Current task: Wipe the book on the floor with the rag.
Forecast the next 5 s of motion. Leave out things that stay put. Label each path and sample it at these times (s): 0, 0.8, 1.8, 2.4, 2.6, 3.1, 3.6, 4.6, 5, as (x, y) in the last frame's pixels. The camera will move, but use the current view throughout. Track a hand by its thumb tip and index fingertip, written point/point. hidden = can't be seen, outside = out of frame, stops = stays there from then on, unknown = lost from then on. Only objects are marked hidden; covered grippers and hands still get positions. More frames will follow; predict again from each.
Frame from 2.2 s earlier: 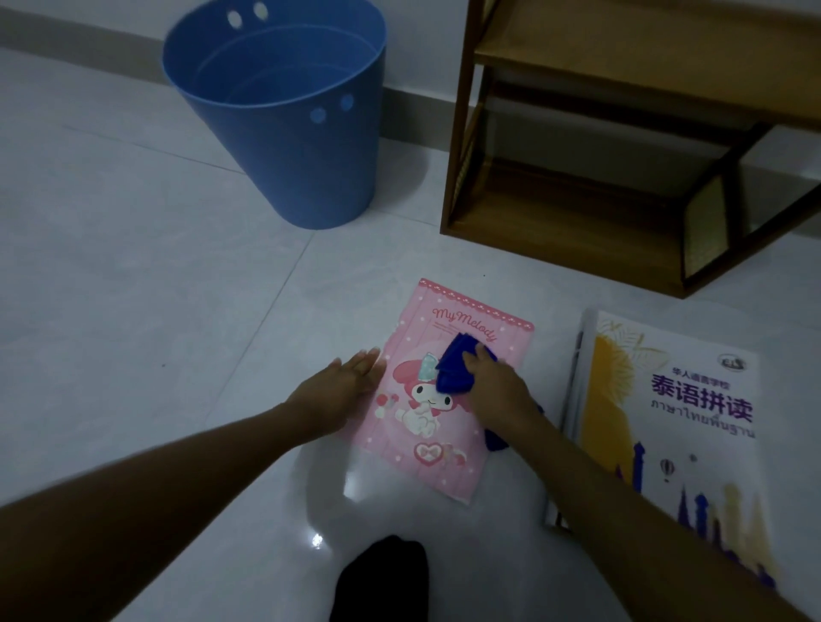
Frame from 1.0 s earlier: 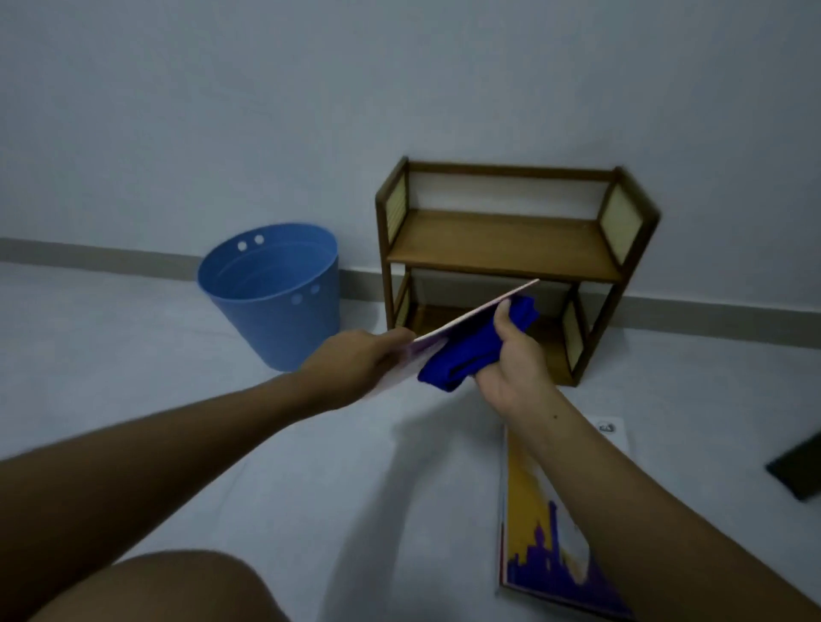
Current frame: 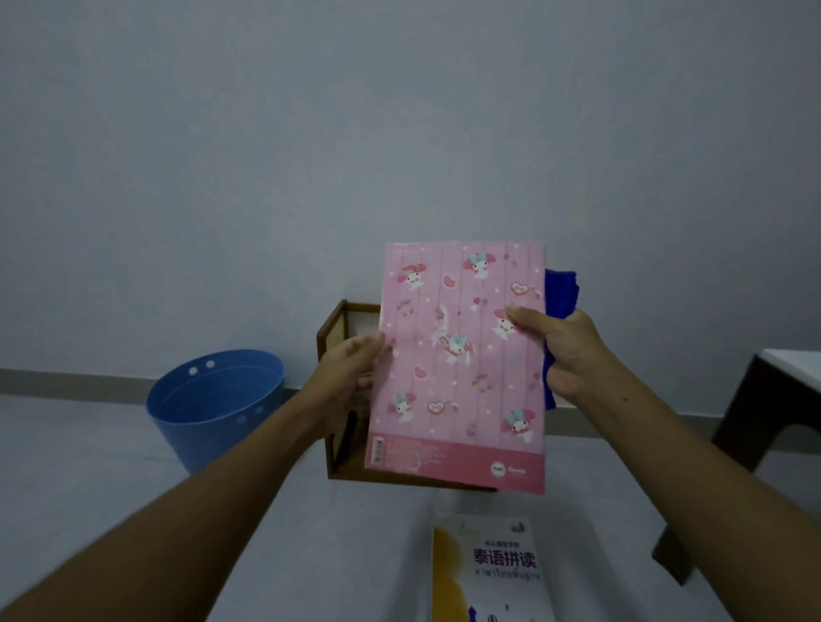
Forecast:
pink My Melody notebook: (459, 365) (453, 406) (435, 395) (397, 374) (386, 362) (376, 354) (376, 365) (418, 429) (425, 425)
dark blue rag: (561, 301) (511, 286) (472, 323) (434, 350) (390, 414) (403, 425) (435, 400) (416, 386) (473, 357)
left hand: (391, 337)/(396, 349) (404, 353)/(412, 339) (366, 330)/(390, 336) (332, 325)/(358, 329) (324, 333)/(345, 339) (317, 335)/(336, 337) (327, 339)/(345, 335) (368, 350)/(390, 352) (385, 363)/(399, 369)
right hand: (501, 316)/(509, 308) (519, 315)/(509, 295) (460, 346)/(419, 301) (435, 383)/(390, 343) (379, 463)/(344, 423) (402, 462)/(366, 420) (440, 425)/(419, 377) (441, 413)/(384, 366) (491, 372)/(472, 333)

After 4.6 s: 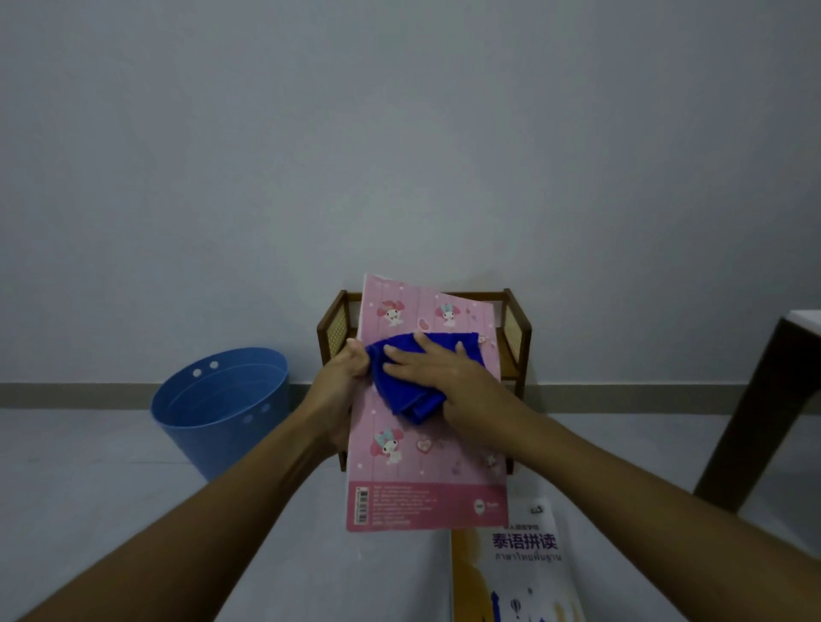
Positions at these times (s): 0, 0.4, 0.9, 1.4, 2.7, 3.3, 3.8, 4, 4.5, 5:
pink My Melody notebook: (426, 417) (432, 412) (433, 417) (434, 433) (525, 596) (520, 590) (518, 590) (510, 584) stops
dark blue rag: (421, 372) (480, 338) (492, 388) (474, 374) (601, 558) (580, 539) (579, 538) (580, 524) (501, 472) (336, 446)
left hand: (368, 338)/(391, 339) (387, 350)/(402, 356) (426, 373)/(446, 367) (461, 412)/(468, 388) (468, 594)/(466, 598) (463, 587)/(457, 594) (466, 597)/(445, 582) (465, 585)/(445, 567) (449, 496)/(436, 458) (287, 434)/(298, 423)
right hand: (449, 399)/(385, 354) (499, 353)/(477, 313) (492, 361)/(480, 352) (449, 341)/(451, 341) (585, 535)/(584, 527) (557, 514)/(564, 507) (576, 502)/(571, 509) (582, 496)/(577, 498) (501, 446)/(497, 434) (321, 413)/(317, 402)

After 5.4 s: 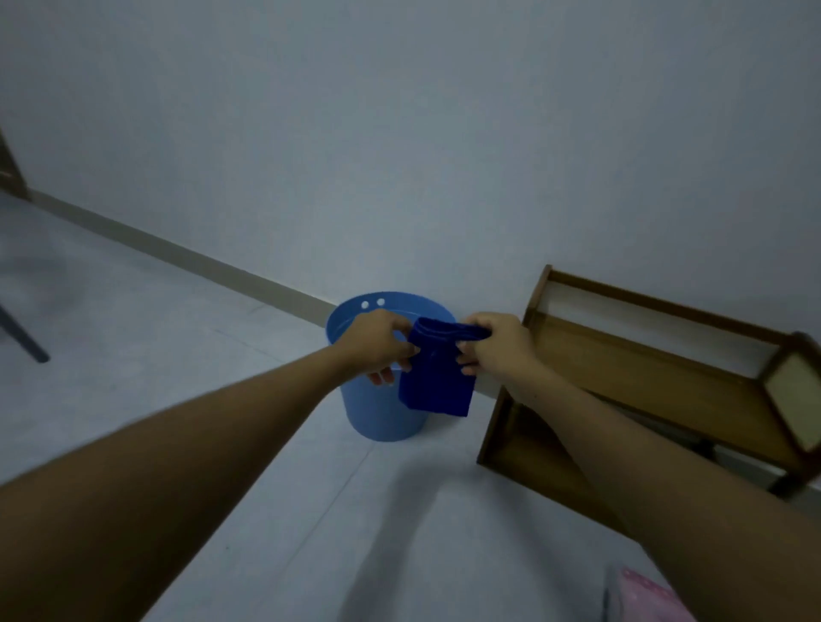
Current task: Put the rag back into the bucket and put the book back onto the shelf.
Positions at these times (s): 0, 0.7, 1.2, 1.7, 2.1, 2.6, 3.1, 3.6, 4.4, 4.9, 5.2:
pink My Melody notebook: (648, 600) (648, 600) (648, 600) (648, 600) (648, 600) (648, 600) outside outside outside outside outside
dark blue rag: (439, 367) (419, 377) stops
left hand: (411, 341)/(417, 337) (395, 375)/(390, 372) (396, 396)/(403, 374) (576, 377)/(560, 385) (632, 541)/(625, 550) outside outside outside outside/(714, 613) (737, 616)/(703, 561) outside/(714, 584)
right hand: (463, 341)/(453, 335) (448, 388)/(430, 376) (466, 408)/(443, 387) (671, 475)/(644, 451) outside outside outside outside outside outside outside

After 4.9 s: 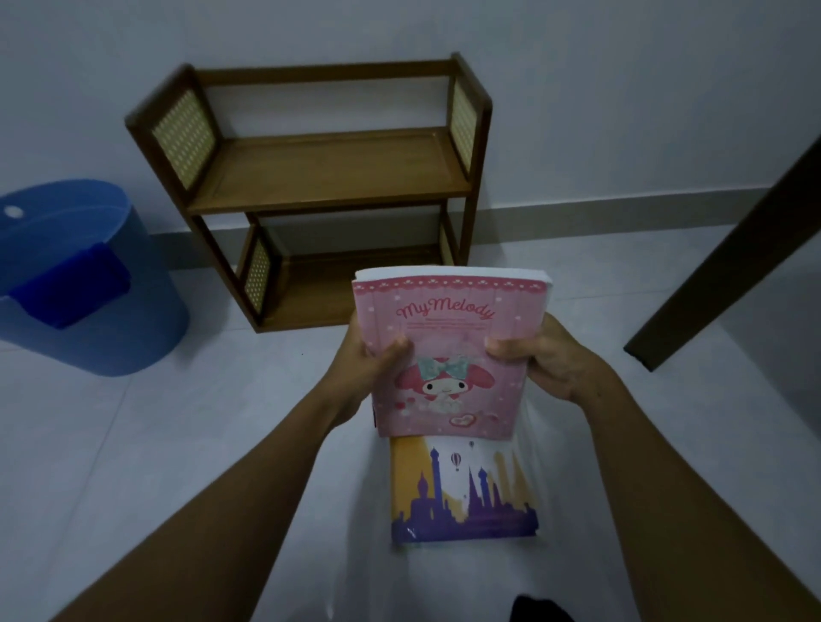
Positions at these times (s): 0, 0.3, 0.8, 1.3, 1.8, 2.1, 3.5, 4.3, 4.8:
pink My Melody notebook: (449, 359) (450, 372) (443, 358) (367, 268) (356, 115) (354, 124) (322, 142) (332, 145) (332, 145)
stack of books with Thai textbook cover: (452, 272) (455, 287) (444, 243) (391, 193) (334, 139) (336, 143) (308, 178) (335, 182) (335, 182)
Thai textbooks in clear plastic sleeve: (462, 475) (462, 475) (462, 475) (462, 475) (462, 475) (462, 475) (462, 475) (462, 475) (454, 444)
left hand: (414, 337)/(398, 309) (423, 369)/(407, 322) (402, 344)/(376, 320) (290, 184)/(299, 182) (187, 156)/(197, 139) (227, 223)/(216, 177) (238, 211)/(238, 180) (357, 394)/(362, 378) (401, 424)/(396, 429)
right hand: (482, 356)/(473, 317) (487, 387)/(468, 340) (467, 352)/(462, 314) (383, 193)/(383, 167) (344, 100)/(398, 115) (339, 115)/(386, 135) (357, 117)/(365, 127) (519, 377)/(535, 372) (485, 413)/(517, 416)

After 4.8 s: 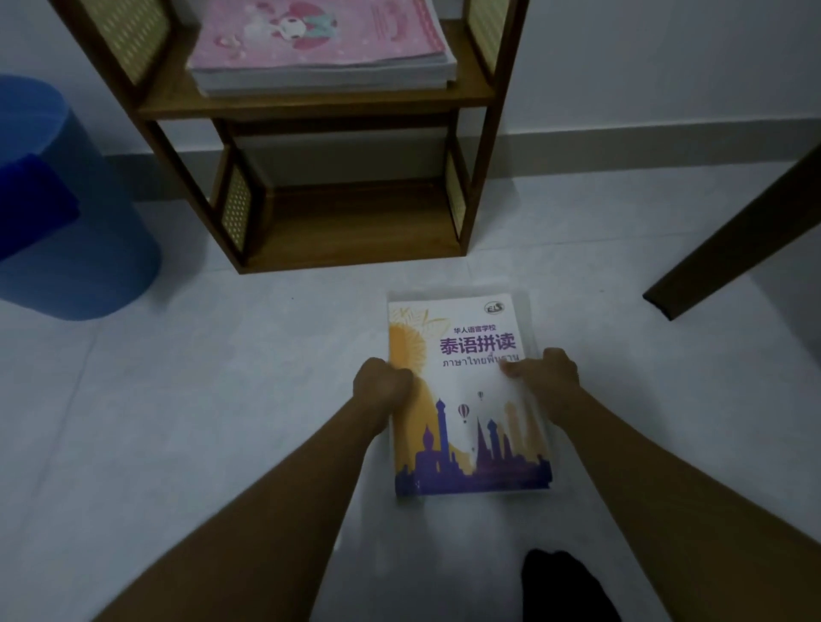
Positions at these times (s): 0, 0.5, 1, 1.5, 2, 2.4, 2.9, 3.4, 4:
Thai textbooks in clear plastic sleeve: (466, 395) (473, 395) (427, 296) (422, 297) (410, 320) (373, 319) (342, 198) stops
left hand: (404, 373)/(398, 378) (432, 377)/(412, 367) (369, 311)/(350, 278) (380, 320)/(365, 278) (370, 306)/(345, 295) (320, 284)/(309, 277) (260, 278)/(257, 258) (271, 292)/(263, 254) (271, 272)/(264, 243)
right hand: (495, 361)/(528, 364) (495, 360)/(507, 368) (470, 302)/(472, 261) (466, 339)/(462, 295) (447, 319)/(439, 297) (409, 303)/(411, 287) (359, 204)/(388, 202) (355, 197)/(382, 207) (359, 223)/(363, 226)

